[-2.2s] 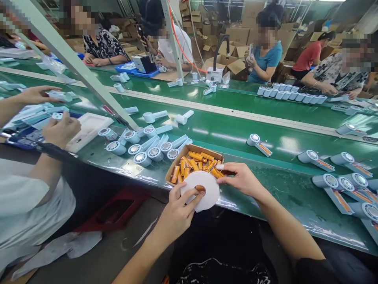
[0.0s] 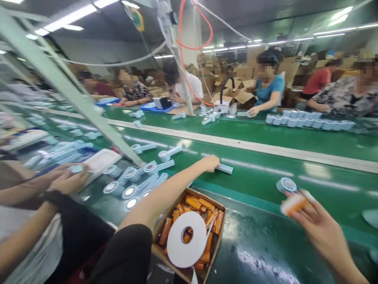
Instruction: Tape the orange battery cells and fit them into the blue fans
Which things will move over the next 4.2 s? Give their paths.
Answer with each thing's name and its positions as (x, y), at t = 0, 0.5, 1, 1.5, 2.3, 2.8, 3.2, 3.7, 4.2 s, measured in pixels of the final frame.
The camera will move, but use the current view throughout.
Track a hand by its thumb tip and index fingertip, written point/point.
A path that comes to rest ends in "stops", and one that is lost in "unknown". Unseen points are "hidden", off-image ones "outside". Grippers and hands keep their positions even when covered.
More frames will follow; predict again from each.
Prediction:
white tape roll: (187, 238) (187, 238) (187, 238) (187, 238) (190, 216) (130, 253) (164, 263) (178, 266) outside
orange battery cell: (295, 205) (244, 171) hidden hidden (220, 237) stops
light blue handheld fan: (220, 166) (232, 175) (234, 176) (234, 177) (213, 225) stops
orange battery cell: hidden hidden hidden hidden hidden hidden (206, 218) (203, 252) (303, 223)
left hand: (213, 172)/(218, 171) (229, 176)/(229, 175) (234, 171)/(235, 168) (210, 220)/(215, 207) (185, 238)/(196, 221) (145, 269)/(140, 254) outside/(165, 271) (166, 283)/(184, 270) outside
right hand: (289, 209)/(296, 192) (243, 175)/(242, 168) (239, 180)/(236, 176) (238, 175)/(238, 175) (212, 278)/outside outside (204, 225)/(198, 216) (197, 276)/(200, 242) (279, 230)/(286, 209)

